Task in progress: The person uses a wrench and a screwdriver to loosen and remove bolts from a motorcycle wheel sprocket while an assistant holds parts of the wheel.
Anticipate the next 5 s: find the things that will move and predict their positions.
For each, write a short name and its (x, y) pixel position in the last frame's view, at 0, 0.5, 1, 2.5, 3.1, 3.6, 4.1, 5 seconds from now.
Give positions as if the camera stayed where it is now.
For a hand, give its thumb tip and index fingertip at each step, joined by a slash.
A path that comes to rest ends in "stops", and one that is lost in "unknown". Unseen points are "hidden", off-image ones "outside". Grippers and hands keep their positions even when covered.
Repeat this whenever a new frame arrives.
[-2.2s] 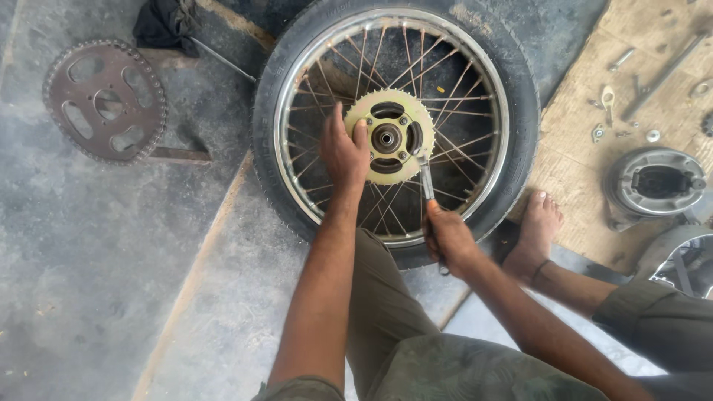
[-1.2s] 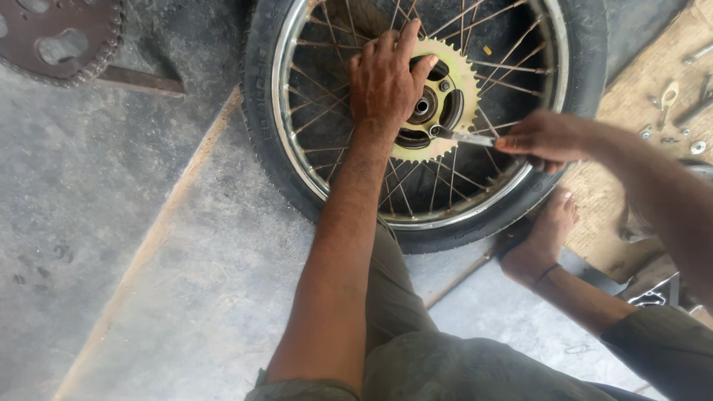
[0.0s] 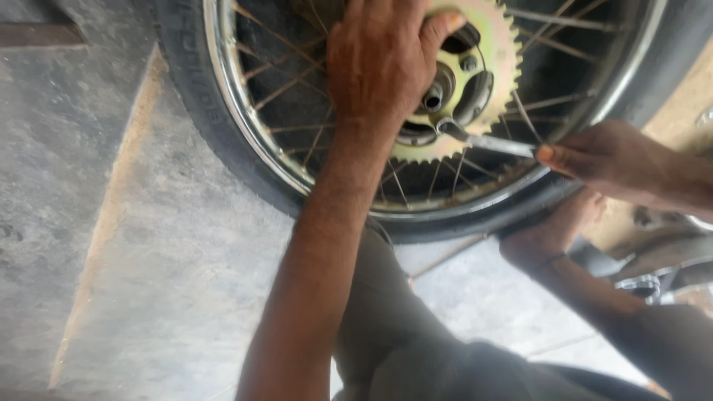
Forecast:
silver ring wrench: (537, 153) (546, 165) (566, 166) (497, 146) (486, 158) (527, 100) (456, 163) (529, 92)
left hand: (452, 20)/outside (531, 17)/outside (539, 12)/outside (429, 77)/(409, 82) (432, 63)/(407, 50) (453, 94)/(429, 43) (461, 93)/(428, 47) (443, 92)/(417, 42)
right hand: (535, 161)/(548, 174) (545, 174)/(564, 196) (543, 168)/(591, 176) (495, 143)/(494, 155) (485, 160)/(476, 182) (518, 101)/(536, 107) (459, 165)/(453, 195) (525, 90)/(575, 119)

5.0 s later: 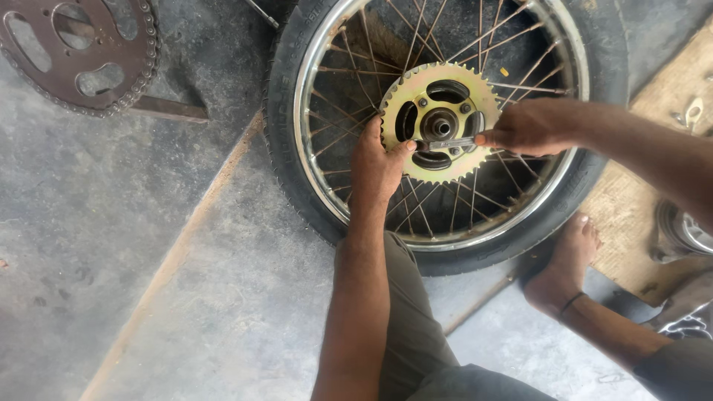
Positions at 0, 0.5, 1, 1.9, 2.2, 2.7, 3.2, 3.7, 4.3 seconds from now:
silver ring wrench: (482, 140) (443, 214) (487, 181) (472, 192) (470, 205) (440, 218) (432, 228) (443, 226) (500, 76)
left hand: (415, 144)/(392, 114) (418, 153)/(396, 133) (403, 125)/(357, 100) (412, 78)/(395, 64) (409, 88)/(394, 78) (423, 81)/(413, 71) (446, 100)/(403, 74) (398, 85)/(381, 60) (406, 88)/(390, 64)
right hand: (478, 139)/(523, 156) (439, 207)/(440, 243) (476, 173)/(505, 207) (474, 189)/(492, 221) (472, 201)/(494, 231) (442, 212)/(436, 241) (435, 222)/(433, 249) (448, 221)/(449, 252) (494, 81)/(541, 89)

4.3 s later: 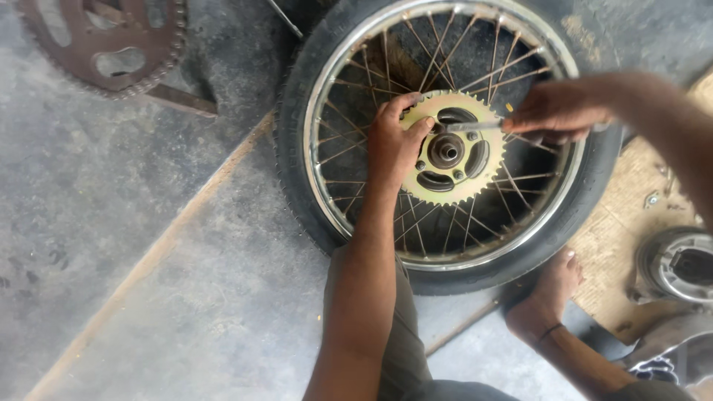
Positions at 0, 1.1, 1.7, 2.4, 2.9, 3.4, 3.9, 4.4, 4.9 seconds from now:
silver ring wrench: (510, 125) (480, 179) (469, 157) (456, 84) (472, 103) (502, 94) (452, 88) (423, 96) (491, 149)
left hand: (428, 121)/(416, 97) (431, 130)/(420, 93) (417, 104)/(412, 88) (420, 136)/(409, 100) (421, 135)/(410, 103) (416, 112)/(412, 100) (424, 136)/(411, 102) (428, 138)/(414, 102) (418, 113)/(415, 103)
right hand: (504, 128)/(544, 142) (480, 178)/(483, 198) (473, 155)/(473, 179) (448, 111)/(467, 80) (448, 125)/(462, 101) (476, 110)/(495, 90) (441, 121)/(465, 82) (420, 121)/(432, 74) (480, 148)/(502, 169)

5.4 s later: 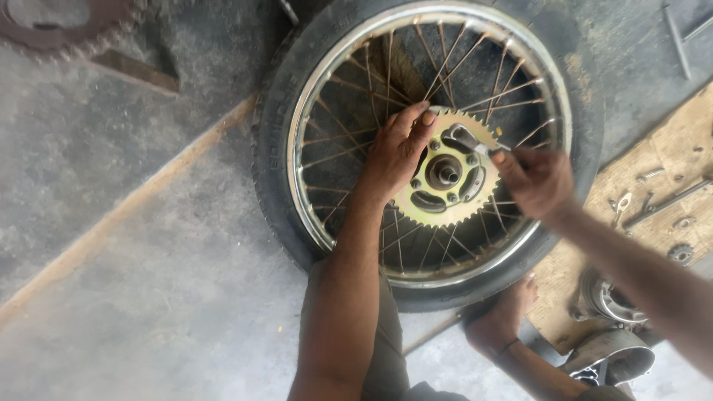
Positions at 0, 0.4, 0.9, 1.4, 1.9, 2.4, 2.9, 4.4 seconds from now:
silver ring wrench: (502, 158) (481, 96) (483, 174) (513, 125) (492, 125) (526, 109) (508, 92) (492, 89)
left hand: (429, 118)/(424, 104) (434, 144)/(426, 99) (440, 133)/(430, 94) (440, 126)/(428, 100) (433, 141)/(421, 101) (447, 115)/(435, 90) (444, 141)/(434, 97) (437, 136)/(429, 98)
right hand: (492, 155)/(512, 181) (467, 127)/(499, 91) (474, 156)/(495, 173) (488, 143)/(514, 129) (468, 133)/(492, 123) (502, 125)/(533, 106) (502, 116)/(533, 77) (498, 97)/(527, 64)

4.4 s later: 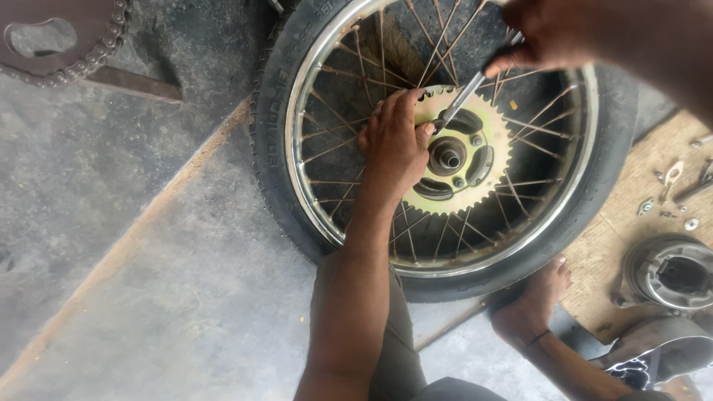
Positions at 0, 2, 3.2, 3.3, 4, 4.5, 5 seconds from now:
silver ring wrench: (489, 69) (508, 92) (536, 121) (529, 110) (527, 110) (550, 102) (542, 102)
left hand: (432, 127)/(419, 90) (439, 140)/(427, 96) (440, 119)/(422, 87) (441, 133)/(424, 97) (447, 131)/(438, 85) (504, 186)/(483, 93) (498, 157)/(474, 103)
right hand: (495, 78)/(526, 36) (514, 101)/(513, 55) (534, 138)/(589, 136) (548, 128)/(607, 103) (533, 126)/(581, 79) (509, 129)/(584, 116) (504, 127)/(580, 129)

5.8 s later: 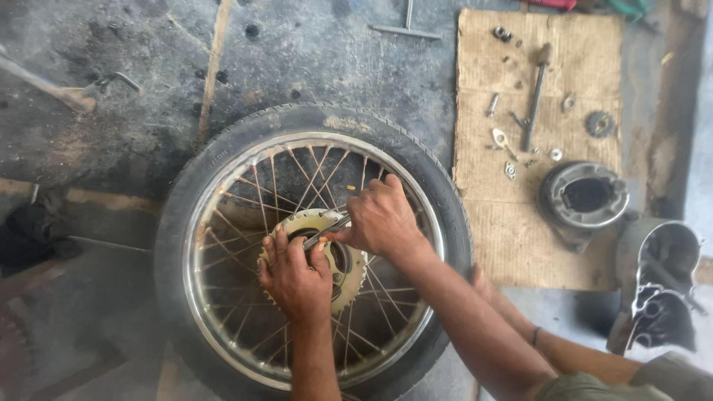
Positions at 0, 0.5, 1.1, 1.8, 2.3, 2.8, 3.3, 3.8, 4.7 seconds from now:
silver ring wrench: (342, 223) (354, 228) (328, 204) (312, 202) (319, 207) (320, 215) (323, 220) (340, 226) (343, 228)
left hand: (319, 242)/(300, 237) (329, 241)/(310, 244) (241, 253)/(232, 250) (273, 240)/(263, 243) (276, 237)/(266, 239) (280, 209)/(276, 235) (279, 221)/(281, 255) (282, 220)/(283, 252) (264, 209)/(270, 231)
right hand: (326, 244)/(368, 225) (341, 247)/(371, 222) (331, 216)/(344, 183) (314, 219)/(319, 179) (311, 228)/(339, 191) (300, 222)/(340, 202) (309, 201)/(343, 204) (330, 205)/(365, 218) (337, 211)/(365, 228)

